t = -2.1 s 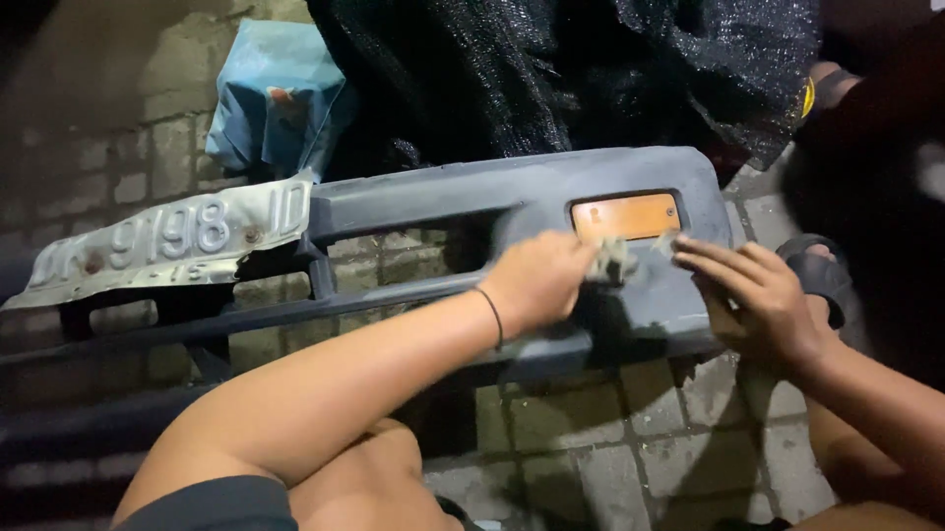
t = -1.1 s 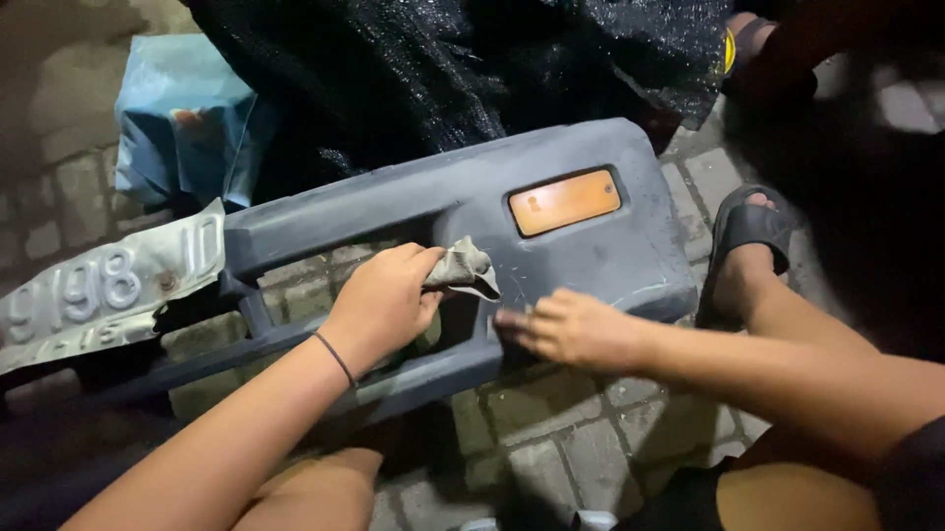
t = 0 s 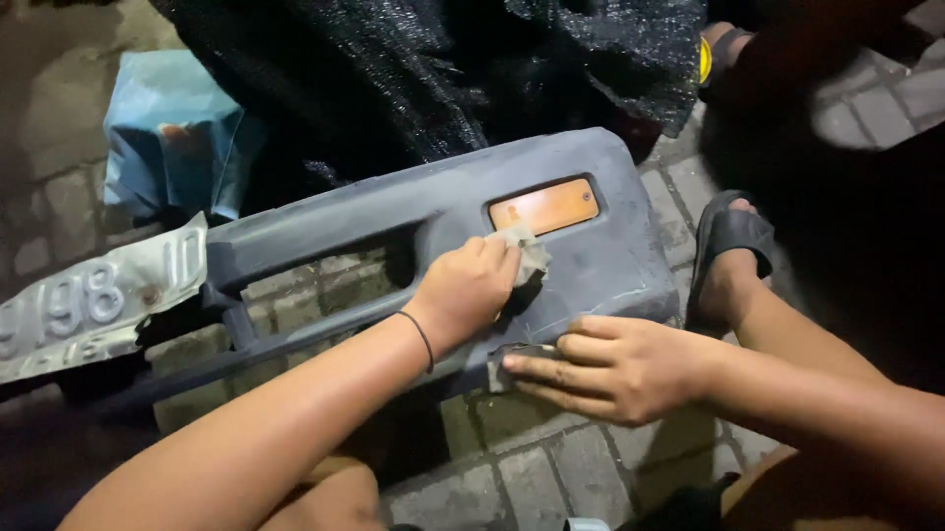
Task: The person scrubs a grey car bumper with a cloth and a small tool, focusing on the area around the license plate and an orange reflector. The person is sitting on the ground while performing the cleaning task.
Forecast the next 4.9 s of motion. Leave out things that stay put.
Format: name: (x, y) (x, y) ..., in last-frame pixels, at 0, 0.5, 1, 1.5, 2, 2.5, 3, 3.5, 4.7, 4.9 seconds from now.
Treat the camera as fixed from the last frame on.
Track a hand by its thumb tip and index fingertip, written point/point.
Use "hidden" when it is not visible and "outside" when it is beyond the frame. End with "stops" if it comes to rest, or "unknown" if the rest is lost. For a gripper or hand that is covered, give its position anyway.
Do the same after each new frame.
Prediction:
crumpled grey cloth: (523, 255) (477, 327) (450, 280) (482, 261) (533, 247) (467, 320) (442, 287) (490, 241) (449, 288) (448, 282)
small piece of sandpaper: (505, 369) (506, 250) (490, 300) (518, 303) (555, 282) (508, 279) (505, 278) (523, 310) (490, 337) (503, 277)
left hand: (497, 266)/(499, 269) (451, 350)/(453, 323) (422, 311)/(424, 268) (458, 285)/(455, 261) (503, 265)/(511, 272) (443, 339)/(451, 302) (414, 312)/(418, 275) (463, 271)/(453, 248) (419, 318)/(423, 280) (417, 311)/(418, 275)
right hand: (559, 396)/(525, 391) (537, 271)/(520, 262) (517, 314)/(500, 312) (558, 319)/(530, 313) (614, 330)/(571, 305) (549, 297)/(524, 297) (548, 291)/(524, 286) (563, 319)/(537, 314) (525, 353)/(505, 347) (540, 294)/(517, 289)

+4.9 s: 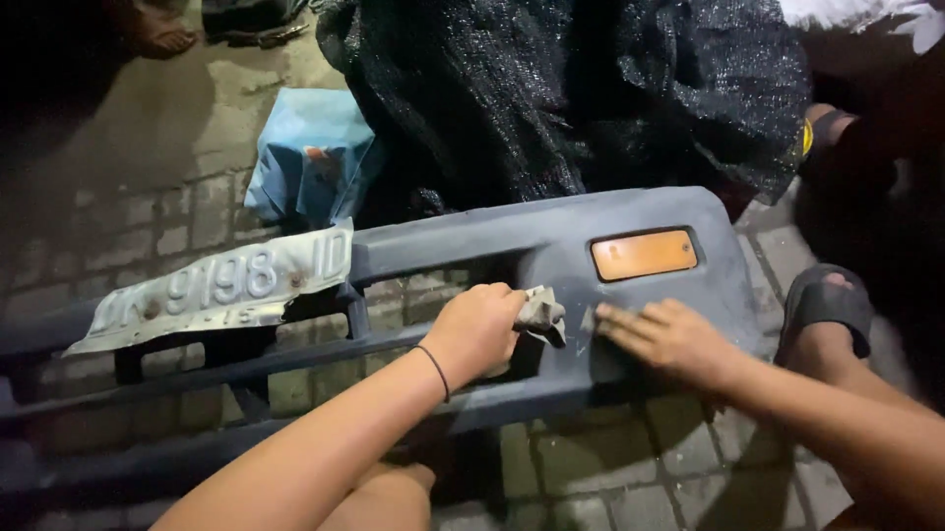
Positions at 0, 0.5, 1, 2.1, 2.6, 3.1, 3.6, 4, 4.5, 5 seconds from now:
crumpled grey cloth: (540, 313) (574, 295) (617, 291) (537, 311) (542, 310) (607, 269) (623, 376) (534, 307) (537, 307) (578, 314)
small piece of sandpaper: (592, 317) (613, 348) (672, 293) (588, 320) (590, 349) (621, 368) (643, 278) (567, 365) (601, 306) (610, 359)
left hand: (508, 335)/(514, 303) (541, 317)/(547, 294) (591, 305)/(596, 311) (504, 336)/(508, 315) (511, 328)/(513, 318) (574, 299)/(573, 281) (583, 380)/(589, 385) (503, 337)/(511, 306) (505, 333)/(510, 317) (534, 341)/(548, 319)
right hand: (628, 338)/(605, 330) (651, 368)/(626, 355) (709, 321)/(683, 301) (632, 341)/(598, 327) (633, 357)/(594, 355) (671, 399)/(633, 374) (676, 302)/(649, 288) (616, 392)/(576, 371) (648, 326)/(609, 314) (643, 381)/(622, 371)

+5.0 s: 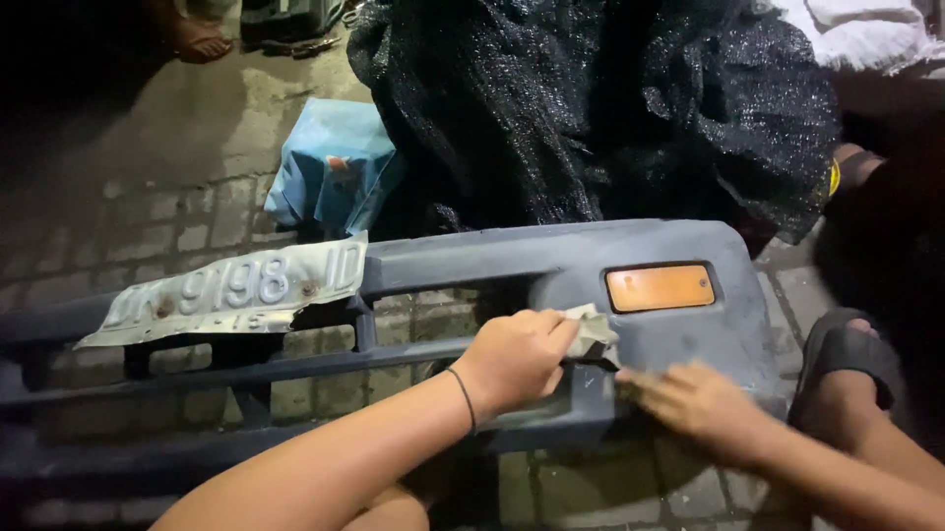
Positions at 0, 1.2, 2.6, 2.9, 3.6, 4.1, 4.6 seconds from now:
crumpled grey cloth: (591, 335) (544, 323) (621, 280) (636, 353) (565, 321) (571, 319) (636, 311)
small piece of sandpaper: (622, 382) (575, 391) (646, 387) (700, 287) (604, 346) (629, 354) (687, 303)
left hand: (544, 360)/(560, 339) (511, 352)/(524, 320) (583, 299)/(591, 294) (613, 352)/(616, 359) (527, 346)/(537, 335) (537, 343)/(539, 335) (603, 329)/(612, 323)
right hand: (656, 407)/(634, 395) (642, 417)/(590, 404) (707, 405)/(660, 388) (734, 320)/(714, 301) (643, 377)/(610, 365) (672, 383)/(632, 362) (727, 328)/(699, 315)

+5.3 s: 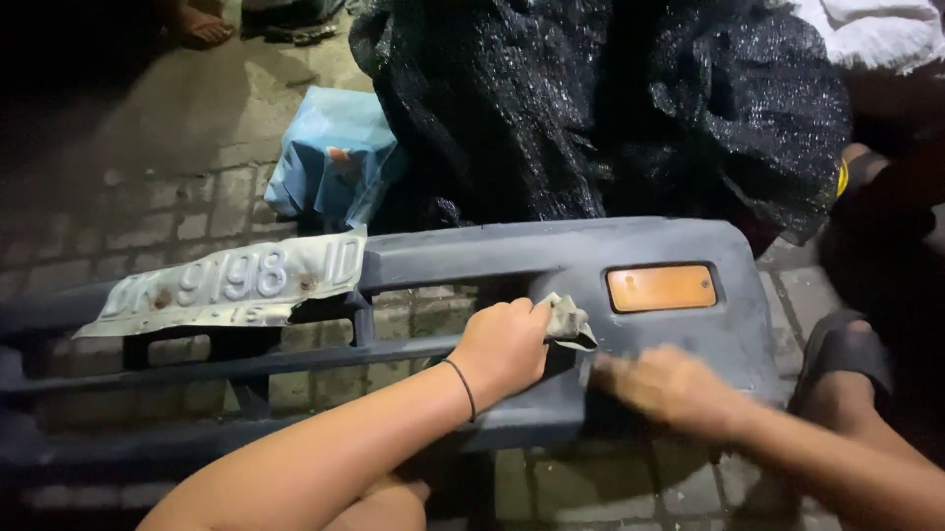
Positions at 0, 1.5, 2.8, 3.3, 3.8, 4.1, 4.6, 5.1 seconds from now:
crumpled grey cloth: (569, 322) (633, 374) (628, 301) (616, 385) (559, 330) (560, 331) (631, 295) (647, 409)
small piece of sandpaper: (592, 370) (640, 316) (659, 374) (663, 317) (618, 331) (618, 352) (655, 371) (653, 305)
left hand: (537, 344)/(533, 334) (596, 399)/(591, 375) (591, 324)/(597, 317) (588, 406)/(580, 387) (525, 344)/(525, 340) (523, 344)/(526, 346) (590, 313)/(596, 309) (605, 436)/(613, 421)
right hand: (628, 390)/(602, 375) (686, 353)/(646, 327) (698, 412)/(666, 385) (691, 354)/(667, 332) (667, 366)/(625, 343) (669, 379)/(626, 362) (696, 406)/(663, 387) (684, 340)/(661, 318)

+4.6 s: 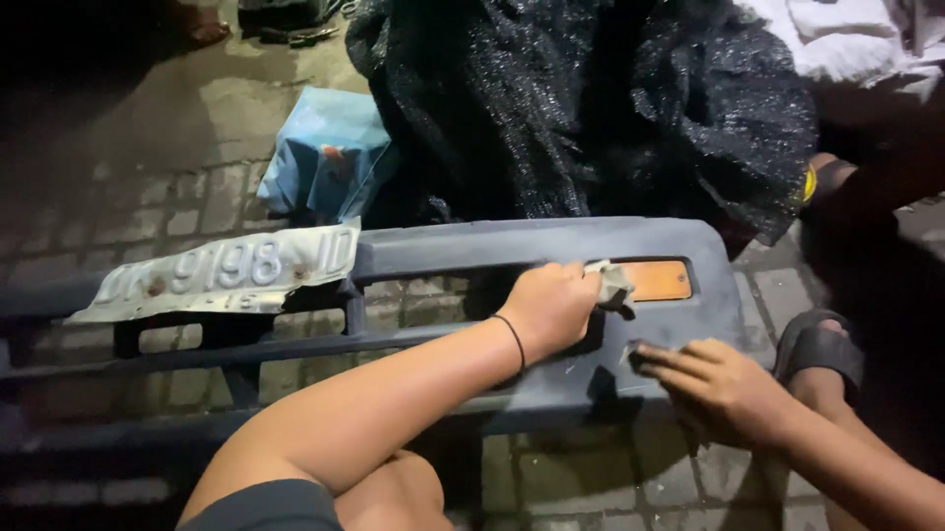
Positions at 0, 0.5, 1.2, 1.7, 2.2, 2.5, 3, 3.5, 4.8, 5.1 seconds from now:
crumpled grey cloth: (611, 285) (626, 395) (562, 311) (609, 276) (628, 382) (559, 365) (530, 331) (565, 318) (540, 330) (542, 327)
small piece of sandpaper: (633, 355) (631, 291) (578, 374) (599, 407) (667, 303) (585, 349) (585, 327) (595, 388) (592, 348) (594, 361)
left hand: (573, 302)/(579, 299) (587, 420)/(594, 407) (528, 331)/(530, 318) (574, 300)/(583, 277) (600, 381)/(606, 378) (526, 384)/(533, 355) (498, 356)/(508, 322) (528, 339)/(534, 317) (502, 348)/(511, 338) (504, 348)/(513, 336)
right hand: (671, 387)/(640, 370) (660, 324)/(638, 303) (620, 405)/(584, 381) (649, 445)/(611, 415) (690, 333)/(669, 317) (619, 375)/(587, 363) (624, 353)/(598, 341) (647, 426)/(603, 397) (634, 372)/(601, 357) (635, 386)/(603, 370)

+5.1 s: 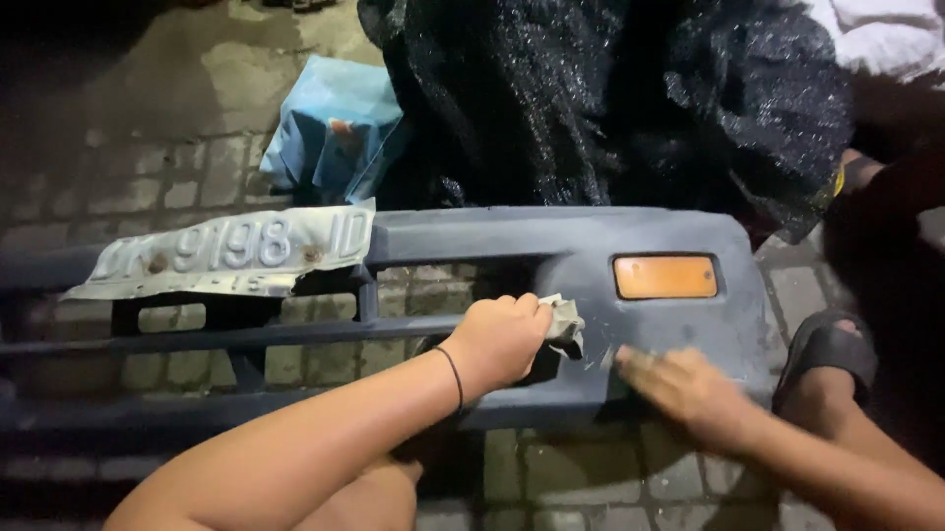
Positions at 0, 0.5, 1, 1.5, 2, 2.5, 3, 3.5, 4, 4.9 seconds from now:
crumpled grey cloth: (561, 322) (625, 295) (643, 384) (569, 305) (571, 308) (571, 309) (574, 310) (612, 298) (594, 342) (590, 314)
small piece of sandpaper: (613, 358) (658, 347) (731, 298) (612, 331) (605, 335) (603, 352) (580, 384) (703, 317) (638, 327) (600, 384)
left hand: (520, 342)/(530, 329) (575, 321)/(591, 307) (606, 393)/(611, 384) (537, 330)/(551, 293) (534, 338)/(552, 298) (534, 334)/(547, 301) (542, 345)/(550, 307) (565, 317)/(583, 300) (548, 363)/(579, 327) (560, 332)/(549, 322)
right hand: (654, 387)/(622, 369) (700, 377)/(666, 359) (774, 322)/(751, 306) (662, 393)/(614, 342) (631, 365)/(611, 353) (640, 376)/(606, 358) (616, 415)/(587, 393) (725, 356)/(707, 331) (673, 367)/(646, 336) (631, 424)/(606, 394)

